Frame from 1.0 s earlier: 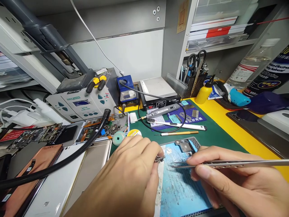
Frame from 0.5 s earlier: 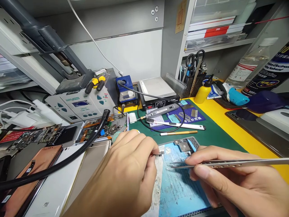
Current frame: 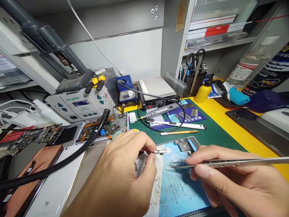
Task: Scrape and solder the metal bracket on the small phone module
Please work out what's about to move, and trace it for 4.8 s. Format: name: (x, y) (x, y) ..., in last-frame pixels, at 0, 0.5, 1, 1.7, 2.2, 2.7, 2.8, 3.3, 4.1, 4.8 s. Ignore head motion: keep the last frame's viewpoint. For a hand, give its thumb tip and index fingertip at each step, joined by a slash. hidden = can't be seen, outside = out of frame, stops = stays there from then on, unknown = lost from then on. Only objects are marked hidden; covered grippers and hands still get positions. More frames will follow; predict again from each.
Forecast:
small phone module with metal bracket and flex cable: (160, 152) (158, 151) (162, 156) (163, 169) (148, 159) (160, 174) (160, 174) stops
steel tweezers: (235, 163) (235, 164) (236, 164) hidden (240, 161) (227, 161) (225, 161) (233, 162) hidden (247, 134)
left hand: (147, 150)/(152, 156) (152, 152)/(155, 149) (150, 154)/(157, 160) (160, 174)/(160, 171) (143, 159)/(146, 160) (150, 177)/(155, 174) (151, 174)/(156, 171) (151, 175)/(155, 171) (146, 154)/(147, 152) (132, 122)/(129, 114)
right hand: (194, 168)/(188, 165) (192, 167)/(185, 165) (194, 171)/(186, 166) (185, 166)/(178, 155) (194, 168)/(186, 164) (194, 169)/(186, 162) (193, 168)/(187, 162) (198, 175)/(189, 166) (217, 97)/(226, 129) (183, 124)/(182, 126)

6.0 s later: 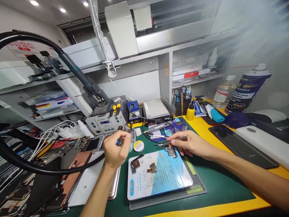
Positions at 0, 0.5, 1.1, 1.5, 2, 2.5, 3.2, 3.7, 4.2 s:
steel tweezers: (170, 142) (171, 151) (165, 158) stops
gold-handled craft knife: hidden hidden (176, 144) (172, 133) (152, 165) (161, 144) (174, 145) (176, 176) (181, 159)
left hand: (130, 136)/(127, 130) (135, 134)/(132, 128) (145, 140)/(141, 142) (147, 141)/(143, 144) (147, 138)/(145, 131) (147, 139)/(144, 130) (151, 175)/(150, 167) (152, 172)/(152, 171) (152, 172)/(151, 171)
right hand: (168, 141)/(166, 141) (178, 144)/(182, 145) (184, 146)/(188, 145) (176, 127)/(181, 127) (146, 151)/(154, 145) (154, 157)/(161, 159) (158, 152)/(166, 166) (164, 169)/(161, 173) (167, 163)/(161, 156)

